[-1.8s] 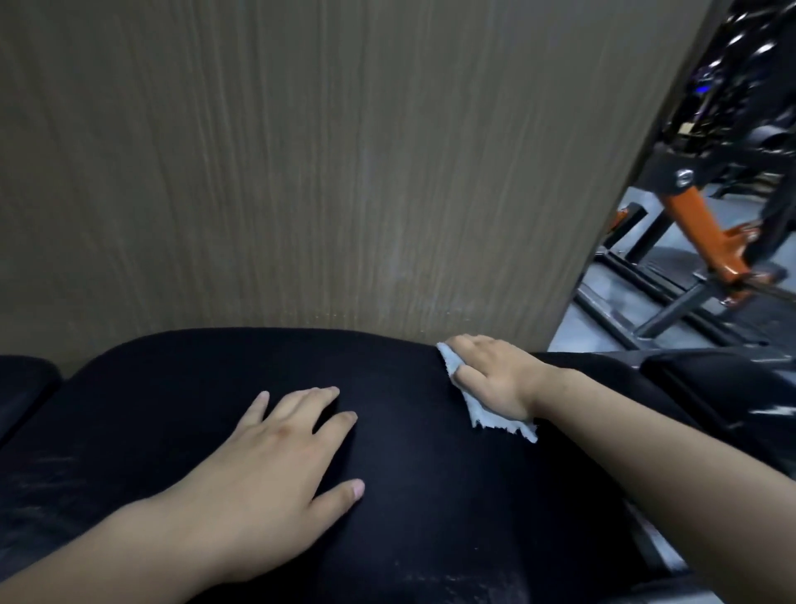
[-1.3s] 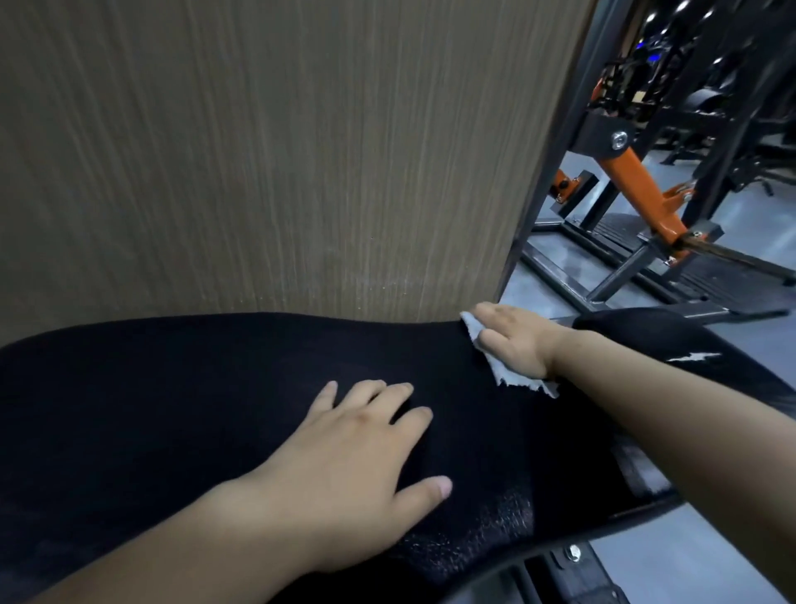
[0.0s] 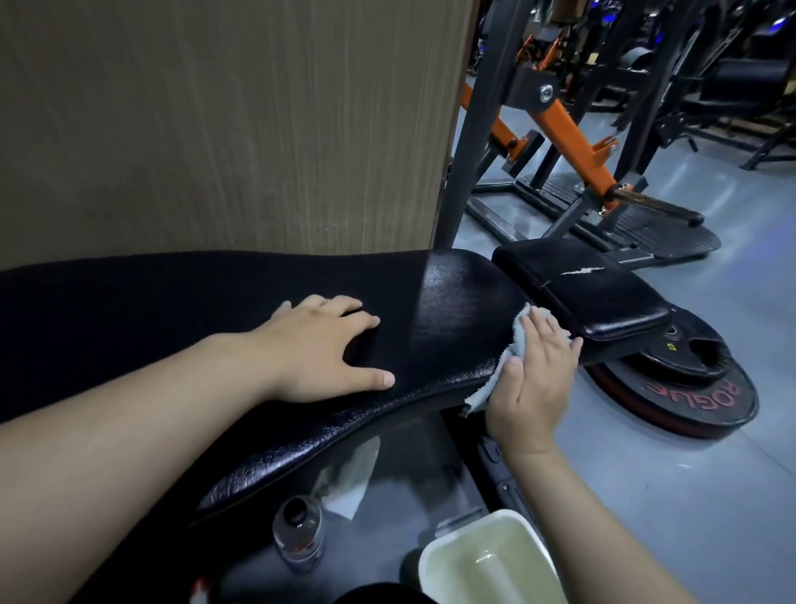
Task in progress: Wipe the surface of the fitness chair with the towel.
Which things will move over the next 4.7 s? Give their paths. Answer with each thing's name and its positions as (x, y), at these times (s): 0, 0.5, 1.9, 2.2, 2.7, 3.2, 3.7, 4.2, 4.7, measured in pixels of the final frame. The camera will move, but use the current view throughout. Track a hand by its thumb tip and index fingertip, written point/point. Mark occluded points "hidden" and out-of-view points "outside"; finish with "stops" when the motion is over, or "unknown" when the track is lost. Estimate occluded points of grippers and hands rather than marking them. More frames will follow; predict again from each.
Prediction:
light blue frayed towel: (512, 354) (433, 361) (364, 377) (302, 399) (200, 439) (56, 490) outside outside outside
left hand: (393, 375)/(380, 316) (233, 363)/(238, 324) (204, 396)/(205, 343) (202, 395)/(197, 350) (107, 395)/(126, 349) outside outside outside outside
right hand: (516, 350)/(518, 318) (411, 367)/(420, 335) (350, 429)/(344, 346) (290, 467)/(282, 372) (162, 535)/(191, 414) outside/(85, 452) outside outside outside

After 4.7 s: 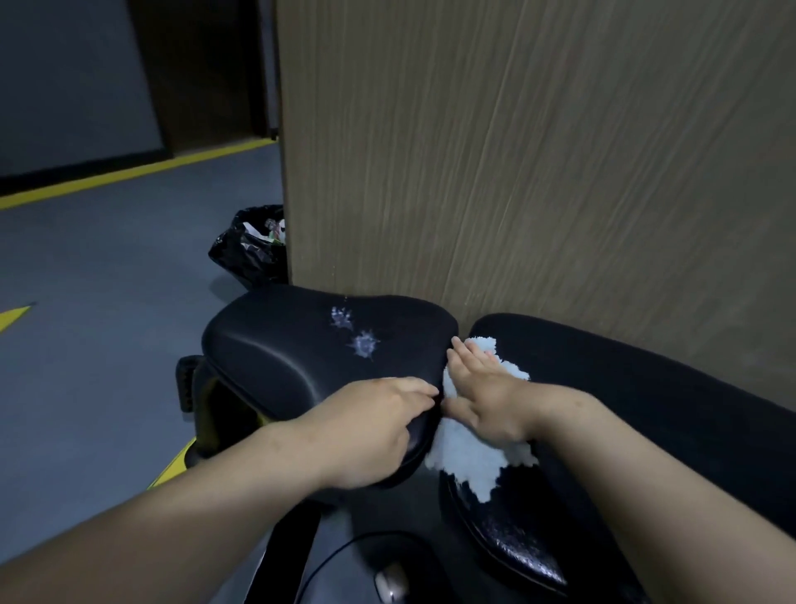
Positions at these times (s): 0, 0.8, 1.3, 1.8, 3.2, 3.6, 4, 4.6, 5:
light blue frayed towel: (475, 426) (518, 458) (520, 465) (510, 456) (515, 453) (497, 440) (449, 392) (379, 342) (367, 355)
left hand: (403, 411)/(448, 381) (423, 438)/(439, 400) (415, 457)/(437, 397) (411, 451)/(433, 406) (406, 456)/(433, 408) (428, 422)/(429, 379) (352, 390)/(309, 317) (350, 392)/(303, 317) (348, 391)/(302, 316)
right hand: (445, 395)/(454, 344) (557, 428)/(563, 372) (523, 456)/(544, 375) (487, 444)/(515, 371) (493, 443)/(515, 368) (478, 419)/(488, 360) (431, 363)/(435, 334) (367, 360)/(385, 311) (360, 369)/(355, 331)

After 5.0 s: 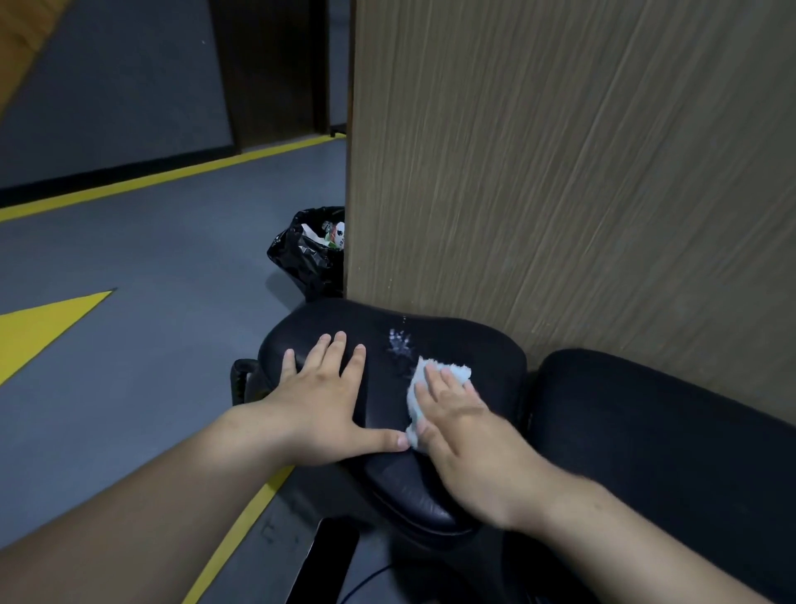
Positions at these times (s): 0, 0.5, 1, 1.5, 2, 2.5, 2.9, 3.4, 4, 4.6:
light blue frayed towel: (430, 396) (476, 364) (414, 422) (406, 345) (379, 356) (384, 418) (303, 345) (338, 379) (311, 346) (347, 318)
left hand: (410, 441)/(361, 340) (361, 417)/(339, 320) (352, 418)/(325, 318) (347, 422)/(327, 317) (344, 423)/(322, 315) (305, 411)/(293, 324) (282, 413)/(289, 323) (285, 424)/(289, 319) (307, 434)/(269, 314) (303, 438)/(288, 316)
right hand: (423, 413)/(418, 366) (474, 352)/(480, 320) (404, 439)/(427, 404) (397, 335)/(421, 306) (368, 361)/(382, 320) (368, 446)/(401, 410) (283, 361)/(312, 311) (323, 397)/(349, 338) (294, 346)/(293, 305) (334, 299)/(353, 294)

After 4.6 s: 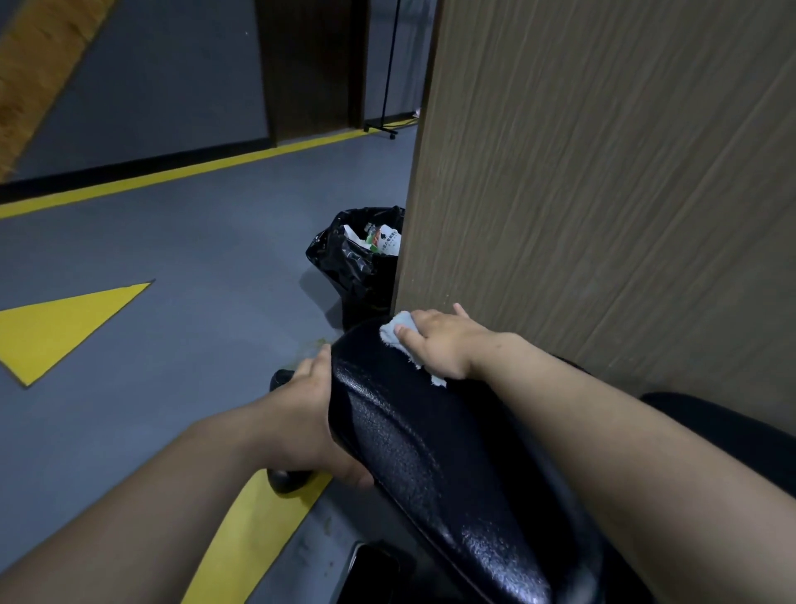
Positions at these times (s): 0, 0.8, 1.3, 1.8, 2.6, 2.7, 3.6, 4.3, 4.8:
light blue frayed towel: (408, 341) (566, 386) (571, 461) (538, 569) (376, 420) (373, 419) (388, 437) (348, 376) (498, 574)
left hand: (373, 493)/(347, 338) (383, 477)/(345, 342) (388, 478)/(344, 342) (388, 490)/(335, 351) (328, 438)/(324, 349) (308, 426)/(323, 350) (294, 399)/(337, 356) (310, 338)/(328, 348) (358, 360)/(350, 337)
right hand: (398, 322)/(412, 313) (569, 373)/(585, 372) (572, 477)/(586, 433) outside/(568, 531) (339, 436)/(372, 369) (337, 435)/(369, 368) (358, 451)/(395, 391) (316, 388)/(359, 331) (500, 603)/(517, 463)

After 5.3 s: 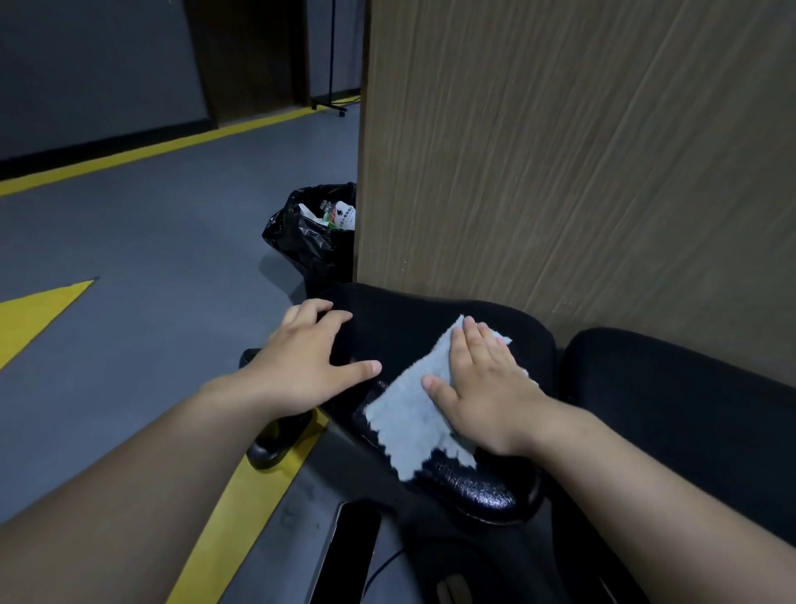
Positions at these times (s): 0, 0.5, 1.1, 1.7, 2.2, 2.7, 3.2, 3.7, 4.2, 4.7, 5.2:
light blue frayed towel: (430, 399) (433, 350) (452, 362) (447, 361) (471, 360) (472, 372) (498, 354) (542, 333) (699, 369) (715, 408) (488, 369)
left hand: (379, 359)/(349, 306) (435, 381)/(424, 357) (377, 350)/(382, 353) (381, 348)/(382, 351) (415, 363)/(416, 363) (419, 334)/(414, 336) (431, 319)/(430, 326) (453, 292)/(461, 286) (613, 322)/(623, 305) (642, 372)/(654, 332) (443, 345)/(445, 310)
right hand: (428, 371)/(459, 321) (463, 333)/(472, 306) (532, 414)/(521, 392) (516, 402)/(522, 405) (570, 354)/(578, 357) (532, 350)/(533, 337) (570, 311)/(576, 319) (652, 313)/(633, 303) (780, 375)/outside outside (546, 362)/(554, 326)

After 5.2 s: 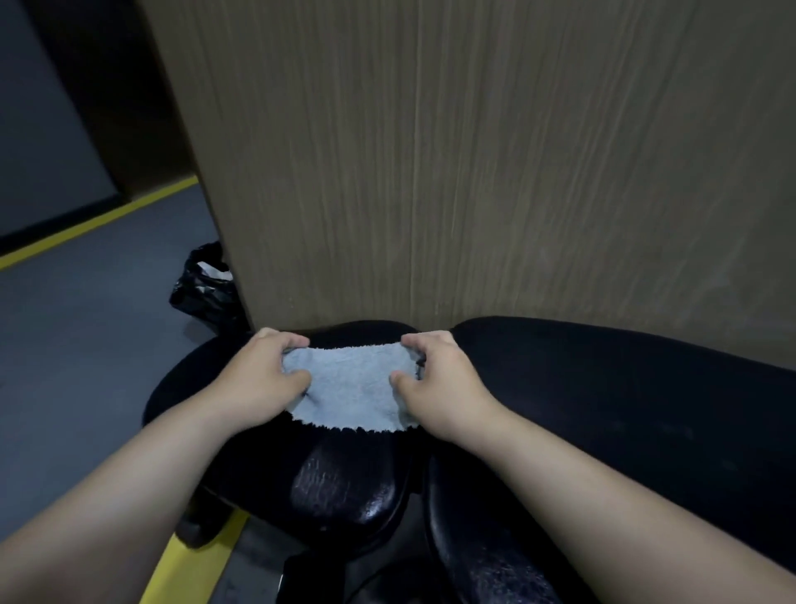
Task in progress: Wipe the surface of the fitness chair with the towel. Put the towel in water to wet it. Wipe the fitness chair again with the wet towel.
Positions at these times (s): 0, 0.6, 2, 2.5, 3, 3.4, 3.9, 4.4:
left hand: (304, 375)/(307, 340) (359, 353)/(332, 303) outside outside outside outside outside outside
right hand: (393, 367)/(404, 330) (430, 380)/(451, 305) outside outside outside outside unknown

